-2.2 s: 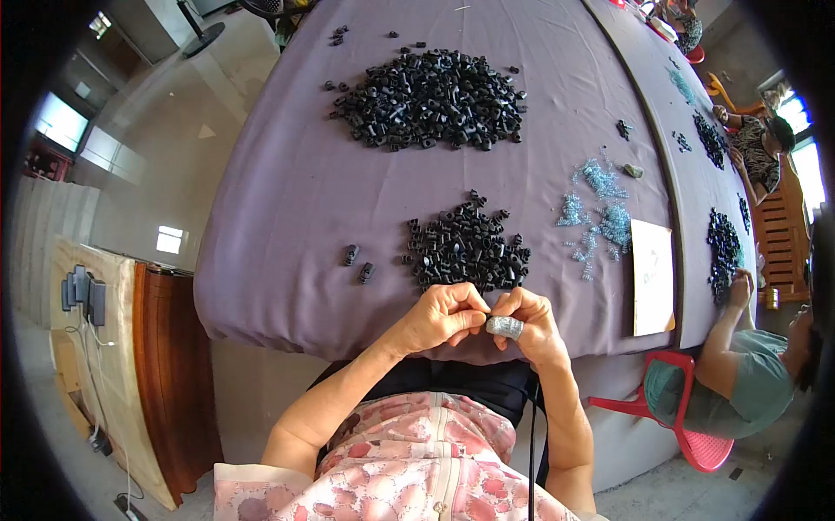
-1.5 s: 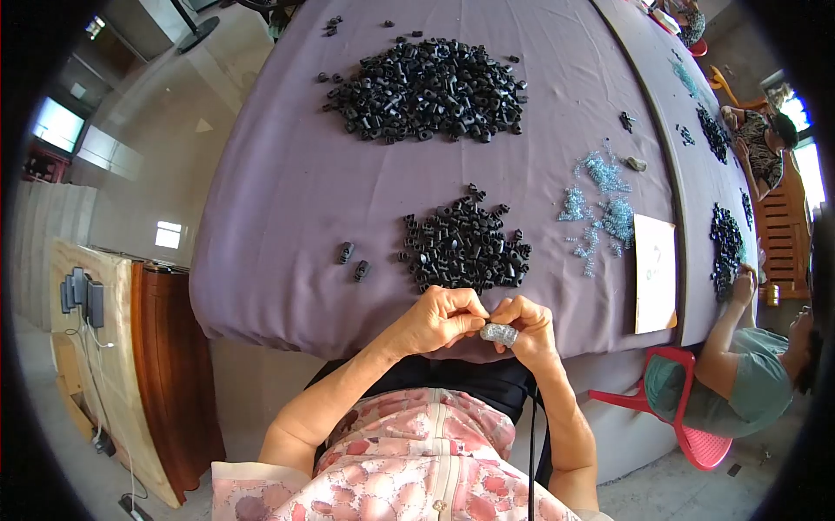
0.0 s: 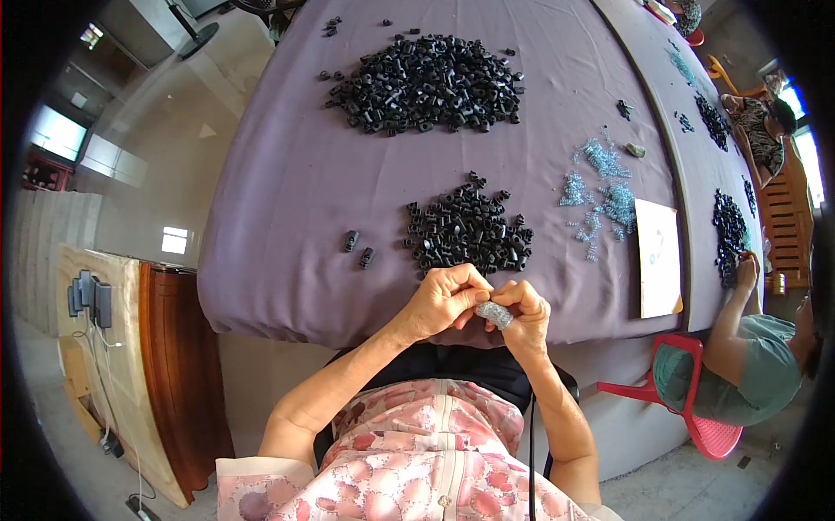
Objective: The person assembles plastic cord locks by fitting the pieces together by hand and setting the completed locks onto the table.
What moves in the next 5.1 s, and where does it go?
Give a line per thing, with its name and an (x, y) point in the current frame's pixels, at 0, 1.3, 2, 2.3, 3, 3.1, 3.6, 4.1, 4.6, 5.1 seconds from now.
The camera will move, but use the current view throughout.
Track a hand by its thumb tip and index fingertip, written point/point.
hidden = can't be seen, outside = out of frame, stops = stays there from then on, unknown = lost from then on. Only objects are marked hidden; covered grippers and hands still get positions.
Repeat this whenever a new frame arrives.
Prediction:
black plastic cord lock: (489, 296) hidden hidden (365, 258) hidden hidden hidden (353, 248) stops
left hand: (487, 293)/(489, 295) (497, 291)/(498, 283) (371, 247)/(366, 243) (387, 252)/(377, 245) (372, 240)/(364, 241) (370, 239)/(363, 241) (400, 256)/(398, 251) (506, 298)/(520, 283) (503, 286)/(503, 274) (502, 283)/(504, 271)
right hand: (481, 305)/(496, 304) (481, 305)/(492, 291) (479, 315)/(486, 293) (479, 317)/(486, 299) (526, 257)/(525, 233) (527, 257)/(524, 233) (533, 287)/(523, 258) (537, 295)/(536, 283) (581, 226)/(578, 215) (536, 299)/(528, 276)

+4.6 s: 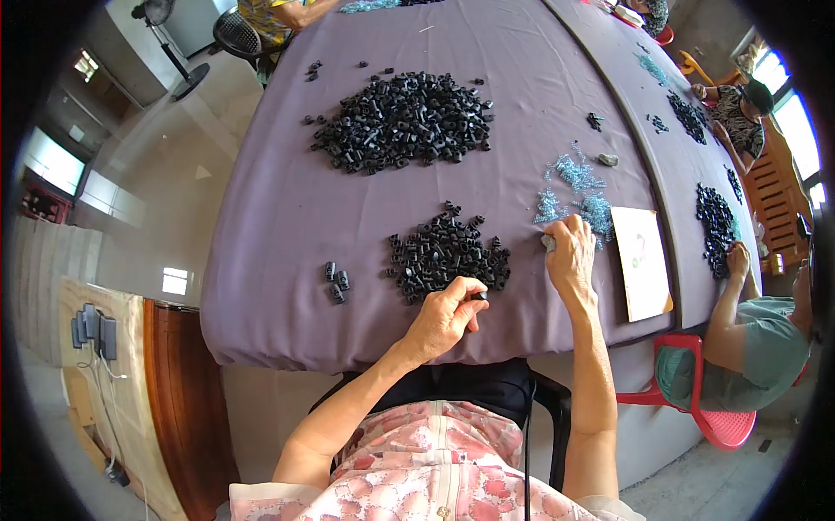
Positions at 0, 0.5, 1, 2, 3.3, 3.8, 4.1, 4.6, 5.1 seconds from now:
left hand: (481, 304)/(481, 293) (479, 301)/(481, 290) (482, 306)/(478, 295) (480, 304)/(476, 302) (474, 303)/(473, 308) (474, 300)/(474, 303) (460, 287)/(466, 293) stops
right hand: (555, 240)/(551, 230) (516, 313)/(504, 292) (495, 327)/(491, 311) (479, 321)/(489, 307) (473, 321)/(488, 311) (473, 321)/(486, 310) (475, 318)/(481, 305) (529, 280)/(523, 263) (531, 259)/(524, 247)

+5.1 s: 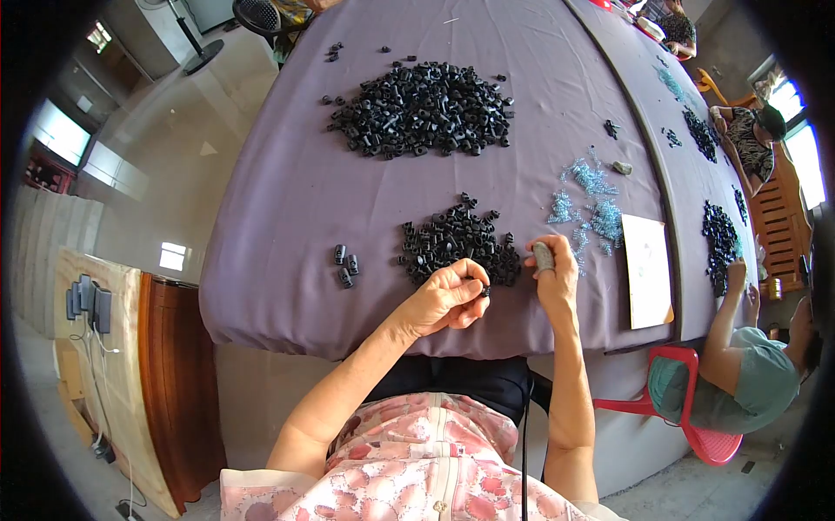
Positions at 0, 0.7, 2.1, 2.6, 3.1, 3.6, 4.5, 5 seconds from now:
black cord lock body: (485, 290) (490, 293) (491, 298) (490, 295) (491, 297) (493, 306) hidden hidden
black cord lock plunger: (530, 249) (501, 301) (495, 298) (494, 297) (493, 301) hidden hidden hidden
left hand: (479, 281)/(484, 283) (484, 287)/(489, 286) (487, 292)/(490, 290) (488, 291)/(488, 290) (485, 290)/(485, 290) (490, 298)/(490, 297) (489, 304)/(485, 305) (489, 307)/(486, 306)
right hand: (544, 258)/(537, 246) (508, 302)/(504, 295) (501, 298)/(503, 299) (497, 303)/(500, 304) (498, 307)/(499, 298) (498, 308)/(506, 309) (489, 313)/(501, 314) (487, 315)/(499, 316)

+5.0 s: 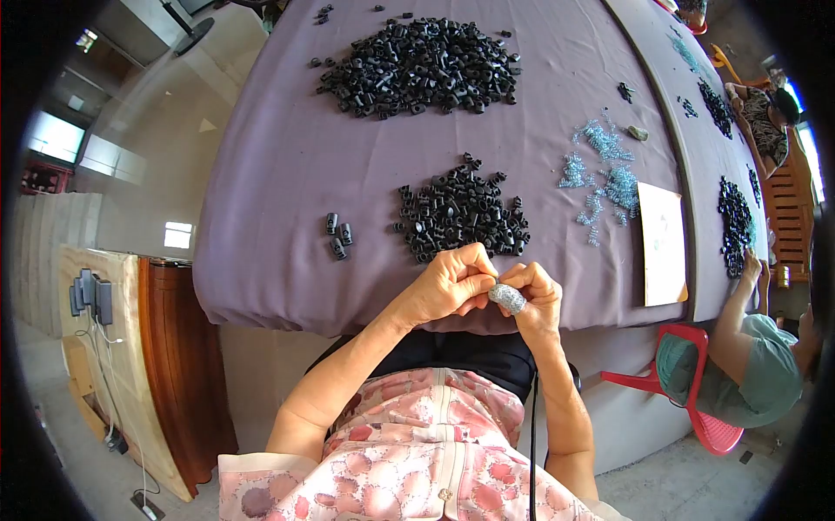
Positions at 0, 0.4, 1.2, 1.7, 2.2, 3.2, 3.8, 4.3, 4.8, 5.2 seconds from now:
black cord lock body: hidden hidden hidden (499, 273) hidden (337, 223) (348, 230) stops
left hand: (495, 281)/(491, 280) (496, 281)/(490, 284) (497, 268)/(496, 267) (493, 258)/(499, 262) (504, 278)/(500, 275) (350, 230)/(337, 225) (486, 210)/(488, 196) (494, 210)/(497, 196) (485, 198)/(487, 196) (500, 276)/(504, 270)
right hand: (492, 289)/(506, 290) (490, 291)/(504, 292) (488, 294)/(490, 262) (492, 284)/(494, 264) (491, 287)/(497, 262) (506, 281)/(502, 267) (499, 286)/(497, 274) (494, 284)/(494, 272) (491, 285)/(495, 270) (526, 276)/(525, 263)

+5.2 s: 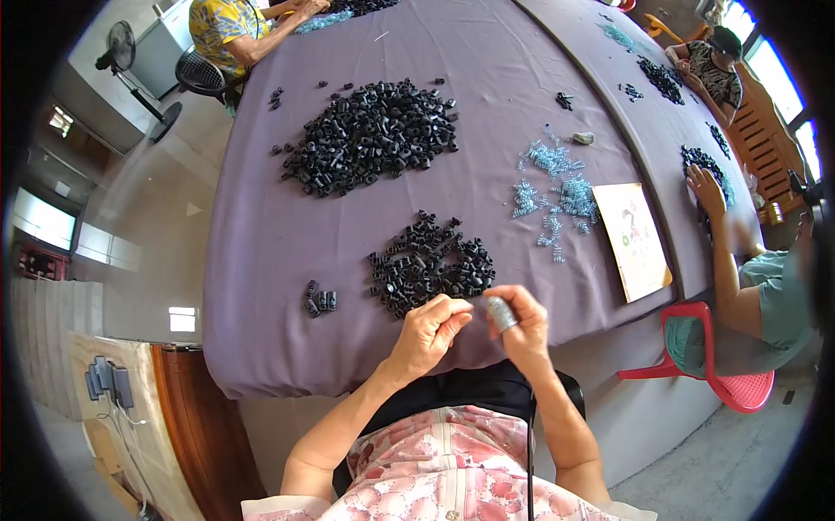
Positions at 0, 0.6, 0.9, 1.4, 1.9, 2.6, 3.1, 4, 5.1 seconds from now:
right hand: (492, 309)/(487, 298) (538, 239)/(531, 222) (530, 228)/(519, 211) (528, 229)/(516, 213) (532, 229)/(521, 215) (473, 320)/(470, 307) (478, 317)/(475, 302) (482, 306)/(471, 298) (493, 335)/(469, 311)

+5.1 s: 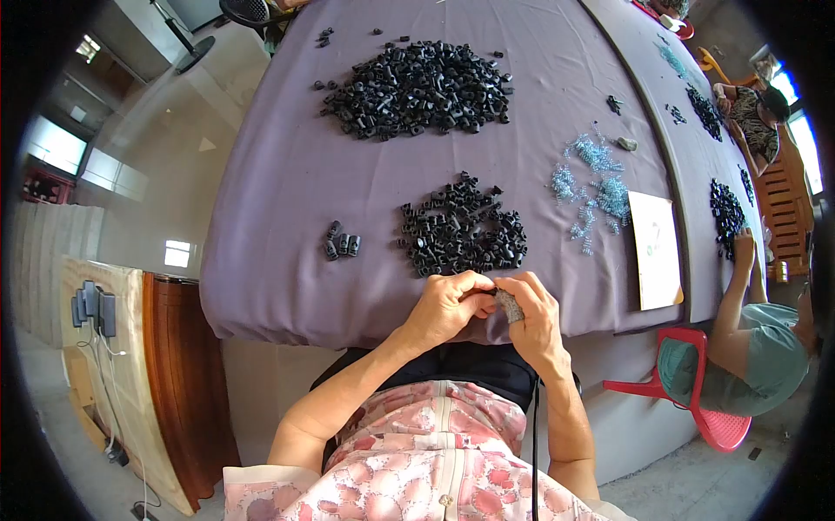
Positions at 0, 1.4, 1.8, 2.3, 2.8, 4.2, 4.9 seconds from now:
black cord lock body: (489, 292) (490, 276) (486, 272) (491, 274) (490, 278) (489, 287) hidden
black cord lock plunger: hidden (527, 259) (498, 274) (499, 275) (495, 280) hidden hidden
left hand: (490, 299)/(493, 287) (490, 283)/(495, 271) (488, 277)/(491, 269) (490, 278)/(493, 271) (484, 277)/(491, 274) (485, 289)/(487, 286) (490, 294)/(491, 295)
right hand: (519, 311)/(502, 281) (536, 270)/(531, 253) (505, 279)/(498, 270) (508, 276)/(504, 270) (502, 280)/(502, 276) (493, 291)/(503, 291) (493, 304)/(503, 302)

